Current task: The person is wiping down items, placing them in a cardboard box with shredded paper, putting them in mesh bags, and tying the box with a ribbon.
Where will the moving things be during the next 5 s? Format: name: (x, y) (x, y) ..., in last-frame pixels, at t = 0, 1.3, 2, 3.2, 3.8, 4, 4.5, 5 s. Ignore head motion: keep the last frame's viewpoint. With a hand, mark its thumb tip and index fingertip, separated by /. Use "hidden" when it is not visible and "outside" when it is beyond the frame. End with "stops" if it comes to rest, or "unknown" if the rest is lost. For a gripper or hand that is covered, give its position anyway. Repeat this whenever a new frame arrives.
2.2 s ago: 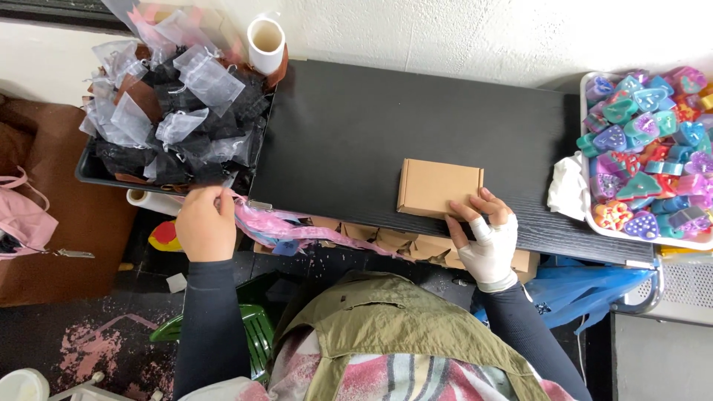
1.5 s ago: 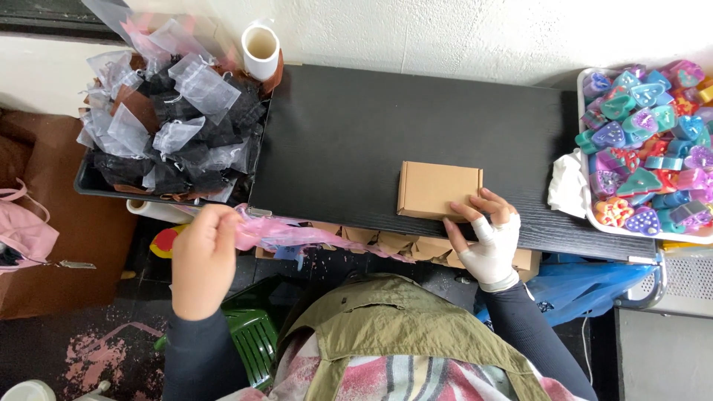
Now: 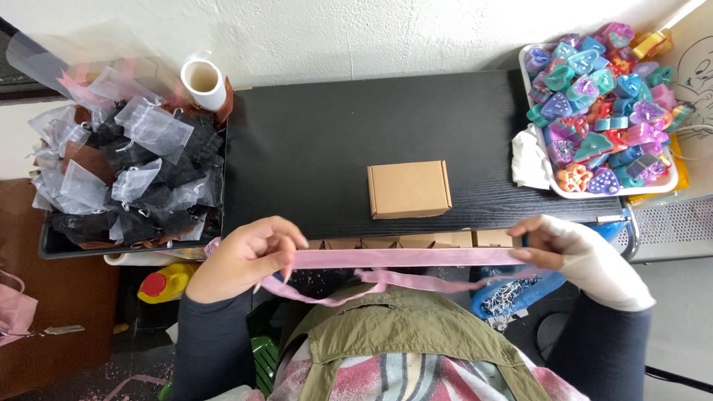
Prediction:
small brown cardboard box: (409, 189) (384, 219) (376, 221) (391, 204) (387, 226) (385, 226) (387, 224) (405, 214)
pink sheer ribbon: (401, 258) (390, 286) (439, 216) (442, 202) (455, 205) (453, 209) (460, 219) (423, 214)
left hand: (293, 260)/(301, 247) (365, 218)/(368, 203) (363, 203)/(357, 188) (438, 243)/(445, 158) (382, 275)/(428, 212) (379, 278)/(419, 209) (402, 274)/(420, 205) (429, 219)/(437, 197)
right hand: (519, 258)/(512, 238) (422, 265)/(440, 195) (466, 198)/(471, 219) (451, 172)/(426, 170) (505, 170)/(475, 167) (501, 179)/(474, 182) (555, 222)/(563, 161) (359, 309)/(330, 280)

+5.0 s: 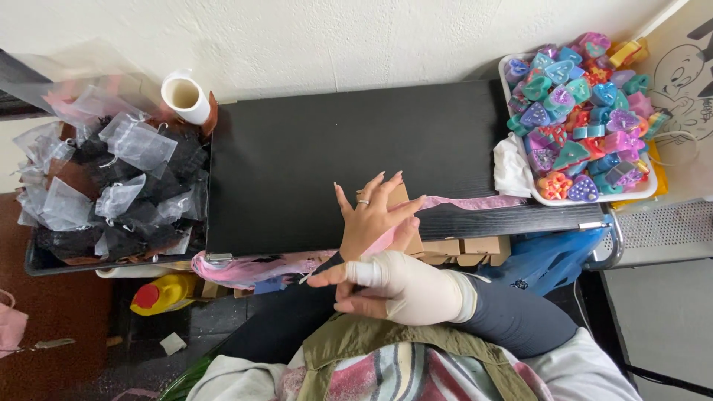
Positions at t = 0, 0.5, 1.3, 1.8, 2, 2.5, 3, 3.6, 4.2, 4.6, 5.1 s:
small brown cardboard box: (392, 218) (402, 218) (416, 227) (413, 233) (424, 232) (437, 243) (459, 212) (406, 228) (393, 213) stops
pink sheer ribbon: (407, 217) (409, 249) (407, 233) (406, 238) (412, 237) (421, 243) (440, 222) (408, 235) (395, 215) (395, 213) (394, 208)
left hand: (415, 222)/(423, 201) (405, 211)/(385, 168) (385, 225)/(393, 187) (380, 229)/(388, 190) (370, 219)/(371, 182) (362, 240)/(365, 242) (405, 265)/(411, 270) (345, 224)/(368, 207) (381, 218)/(347, 175) stops
right hand: (345, 315)/(314, 287) (401, 191)/(410, 163) (428, 240)/(445, 239) (437, 245)/(434, 264) (457, 242)/(454, 259) (477, 243)/(470, 254) (469, 225)/(430, 212) (444, 235)/(439, 245) (419, 211)/(441, 225) (431, 215)/(451, 217) (415, 198)/(434, 211)

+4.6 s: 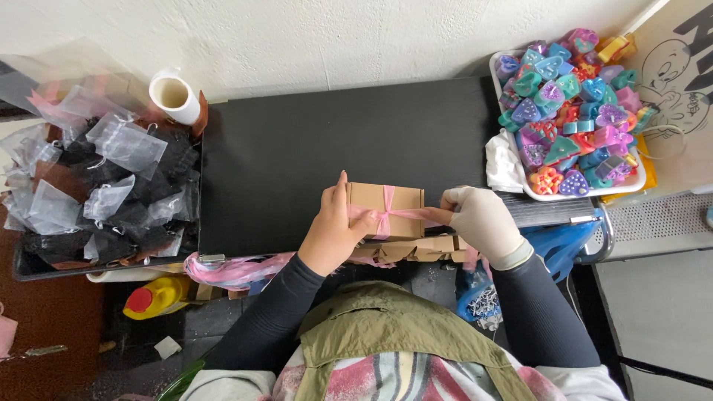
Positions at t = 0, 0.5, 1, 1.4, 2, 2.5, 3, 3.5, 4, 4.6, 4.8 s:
small brown cardboard box: (385, 211) (386, 212) (387, 212) (390, 214) (387, 212) (391, 212) (391, 216) (396, 219) (400, 217) (391, 203) (377, 202)
pink sheer ribbon: (389, 213) (387, 208) (389, 213) (391, 222) (380, 206) (383, 199) (395, 200) (398, 204) (398, 196) (391, 210) (371, 206)
left hand: (373, 214)/(339, 173) (374, 214)/(337, 175) (380, 234)/(364, 218) (381, 226)/(374, 213) (353, 187)/(338, 184) (383, 211)/(376, 201) (382, 211)/(379, 207) (390, 216)/(376, 220) (394, 204)/(380, 213) (393, 226)/(383, 189) (369, 223)/(367, 168)
right hand: (424, 214)/(444, 216) (408, 198)/(427, 210) (408, 189)/(406, 205) (408, 189)/(400, 205) (408, 187)/(403, 205) (406, 200)/(397, 208) (407, 166)/(432, 164) (400, 244)/(399, 225) (392, 232)/(403, 223) (421, 270)/(430, 259) (412, 251)/(420, 244)

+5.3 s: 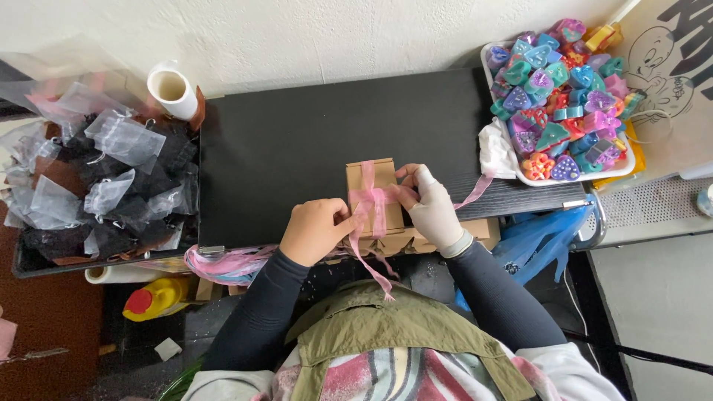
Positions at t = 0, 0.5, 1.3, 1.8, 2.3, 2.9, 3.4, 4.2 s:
small brown cardboard box: (374, 197) (374, 197) (374, 197) (374, 197) (394, 203) (401, 208) (386, 205) (395, 209)
pink sheer ribbon: (371, 200) (388, 197) (384, 210) (388, 200) (392, 202) (400, 208) (385, 210) (393, 213)
left hand: (360, 220)/(341, 220) (342, 212)/(336, 218) (374, 229)/(382, 219) (384, 204)/(404, 192) (384, 206)/(373, 198) (396, 215)/(403, 193) (376, 204)/(388, 198) (392, 211)/(375, 178)
right hand: (393, 190)/(399, 175) (422, 183)/(415, 175) (420, 210)/(391, 199) (421, 208)/(401, 202) (416, 192)/(408, 182) (417, 170)/(409, 181) (403, 231)/(406, 230) (401, 225)/(398, 199)

